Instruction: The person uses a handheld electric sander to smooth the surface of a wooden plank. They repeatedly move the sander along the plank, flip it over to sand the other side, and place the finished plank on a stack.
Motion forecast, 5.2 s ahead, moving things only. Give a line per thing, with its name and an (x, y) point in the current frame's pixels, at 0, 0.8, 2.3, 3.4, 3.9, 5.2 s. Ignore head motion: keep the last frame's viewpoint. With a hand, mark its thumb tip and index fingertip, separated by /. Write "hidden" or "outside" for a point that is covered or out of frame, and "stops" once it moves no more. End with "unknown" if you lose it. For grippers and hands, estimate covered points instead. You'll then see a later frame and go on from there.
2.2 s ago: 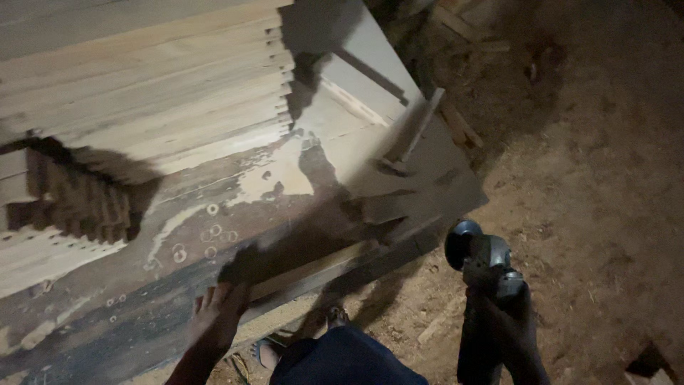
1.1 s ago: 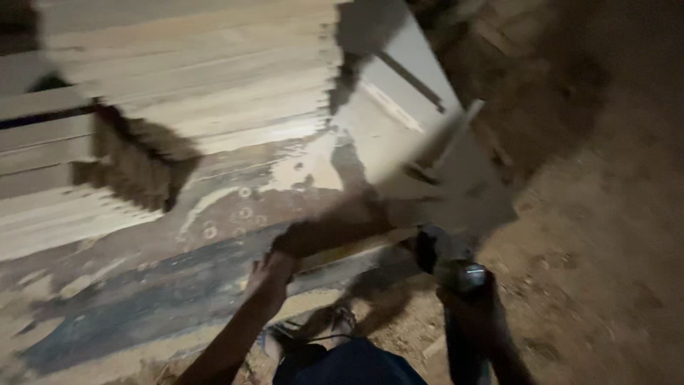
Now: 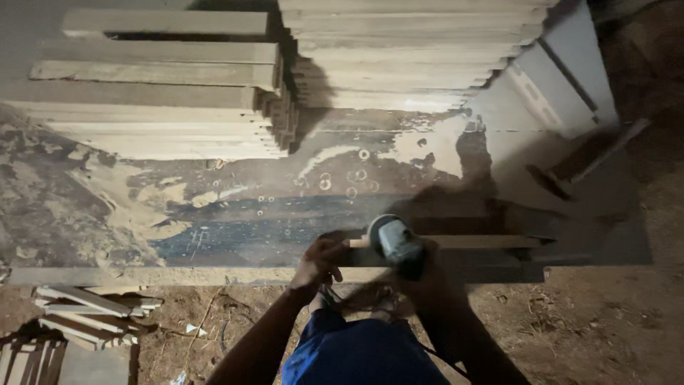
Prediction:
handheld electric disc sander: (406, 257) (422, 252) (521, 275) (538, 269) (595, 289) (602, 310)
narrow wooden plank with tenon ends: (438, 243) (442, 241) (416, 242) (413, 242) (420, 237) (429, 237)
left hand: (337, 255)/(338, 246) (339, 248)/(338, 253) (321, 262)/(326, 242) (326, 257)/(327, 247) (348, 250)/(354, 226) (373, 246)/(376, 225)
right hand: (385, 269)/(407, 230) (407, 249)/(401, 252) (503, 282)/(542, 269) (527, 269)/(540, 266) (578, 285)/(576, 284) (579, 315)/(583, 304)

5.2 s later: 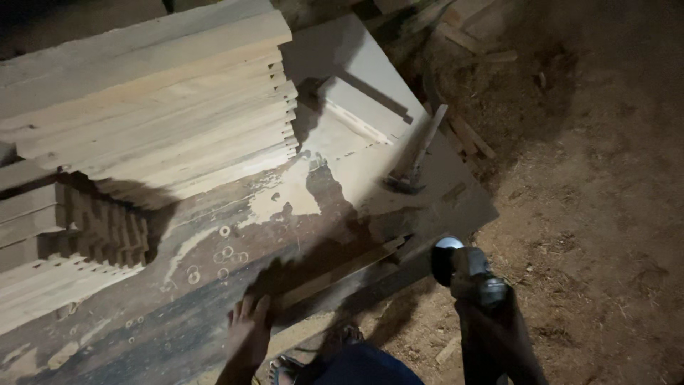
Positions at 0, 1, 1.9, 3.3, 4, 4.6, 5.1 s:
handheld electric disc sander: (479, 289) (306, 312) (328, 307) (404, 274) (261, 336) (388, 272) (477, 259)
left hand: (272, 318)/(268, 295) (240, 361)/(234, 330) (239, 344)/(242, 333) (236, 330)/(237, 327) (236, 344)/(242, 335) (241, 323)/(246, 323) (283, 297)/(280, 283)
right hand: (461, 303)/(465, 289) (303, 333)/(314, 303) (314, 331)/(334, 298) (390, 293)/(411, 261) (252, 366)/(268, 315) (375, 285)/(400, 263) (459, 262)/(462, 256)

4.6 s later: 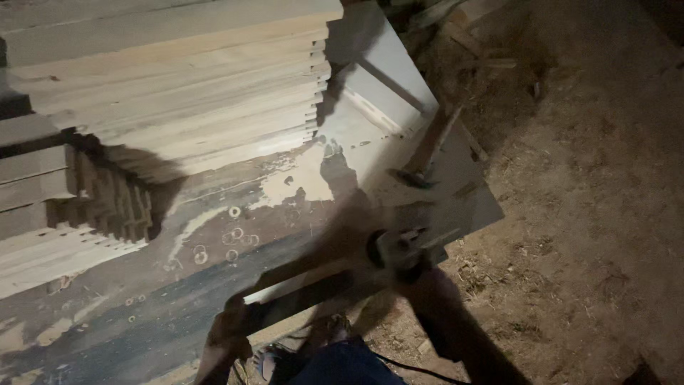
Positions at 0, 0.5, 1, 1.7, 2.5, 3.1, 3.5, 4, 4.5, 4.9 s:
handheld electric disc sander: (408, 265) (495, 258) (441, 262) (329, 292) (322, 295) (319, 297) (319, 299) (334, 289) (319, 295) (340, 290)
narrow wooden plank with tenon ends: (326, 272) (336, 267) (223, 326) (205, 343) stops
left hand: (249, 308)/(253, 308) (297, 284)/(294, 269) (246, 316)/(244, 291) (278, 309)/(256, 288) (268, 319)/(260, 299) stops
right hand: (397, 277)/(419, 257) (478, 259)/(479, 253) (439, 280)/(435, 262) (325, 318)/(339, 271) (316, 319)/(329, 268) (312, 324)/(328, 276) (310, 326)/(322, 275) (324, 315)/(339, 277) (311, 322)/(325, 277) (326, 314)/(339, 274)

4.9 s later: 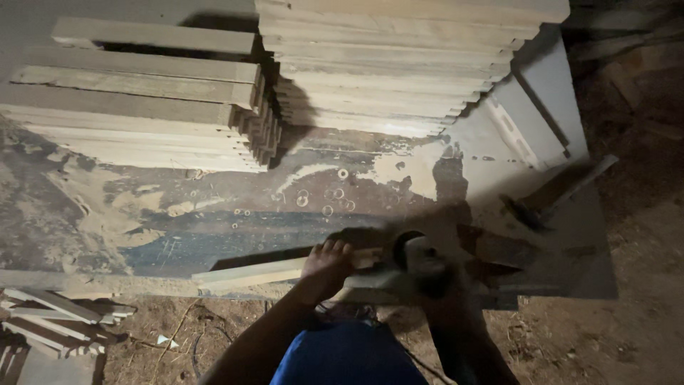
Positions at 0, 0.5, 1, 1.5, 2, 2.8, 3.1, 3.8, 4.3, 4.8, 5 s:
handheld electric disc sander: (430, 274) (415, 270) (409, 273) (410, 273) (412, 275) (412, 274) (439, 283) (416, 266) stops
left hand: (349, 272)/(345, 254) (352, 294)/(348, 254) (346, 278)/(349, 250) (348, 278)/(351, 253) (348, 278)/(351, 255) (346, 279)/(350, 252) (346, 279)/(352, 246) (355, 272)/(346, 246) stops
right hand: (411, 288)/(431, 260) (403, 291)/(420, 258) (395, 293)/(424, 256) (398, 295)/(417, 259) (401, 298)/(417, 260) (401, 297)/(418, 260) (416, 296)/(436, 263) (405, 290)/(423, 255) (391, 287)/(414, 248) (394, 282)/(411, 250) (400, 286)/(413, 248)

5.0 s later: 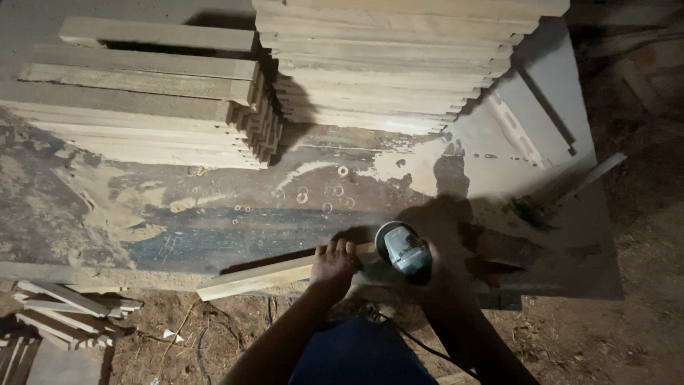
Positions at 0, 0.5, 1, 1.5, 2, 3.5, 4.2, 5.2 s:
handheld electric disc sander: (414, 262) (412, 265) (423, 263) (437, 265) (415, 262) (424, 260) (438, 278) (417, 267)
narrow wooden plank with tenon ends: (291, 272) (289, 274) (292, 274) (293, 279) (293, 281) (294, 281) (297, 288) (294, 288)
right hand: (400, 284)/(414, 246) (395, 284)/(409, 254) (411, 283)/(424, 256) (425, 285)/(445, 256) (403, 282)/(418, 250) (407, 278)/(425, 250) (439, 298)/(455, 278) (417, 274)/(430, 256)

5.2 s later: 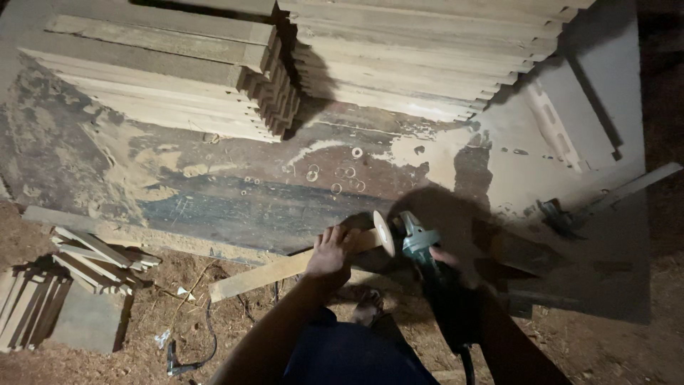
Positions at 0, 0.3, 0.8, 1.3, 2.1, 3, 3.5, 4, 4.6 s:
handheld electric disc sander: (425, 260) (432, 271) (533, 307) (529, 313) (523, 294) (433, 264) (428, 248) (467, 267) (425, 256)
narrow wooden plank with tenon ends: (296, 265) (299, 264) (369, 279) (351, 308) (310, 233) (304, 234) (303, 233) (308, 241) (304, 243)
left hand: (348, 256)/(355, 227) (353, 256)/(353, 226) (331, 324)/(346, 284) (342, 333)/(342, 277) (252, 211)/(218, 214) (325, 234)/(328, 217) (320, 241)/(328, 216) (352, 248)/(351, 220) (361, 251)/(355, 227)
right hand: (425, 267)/(441, 250) (425, 265)/(441, 247) (478, 238)/(496, 217) (566, 230)/(592, 206) (480, 259)/(498, 239) (426, 270)/(441, 254) (422, 263)/(436, 249) (457, 280)/(470, 267) (405, 278)/(431, 251)

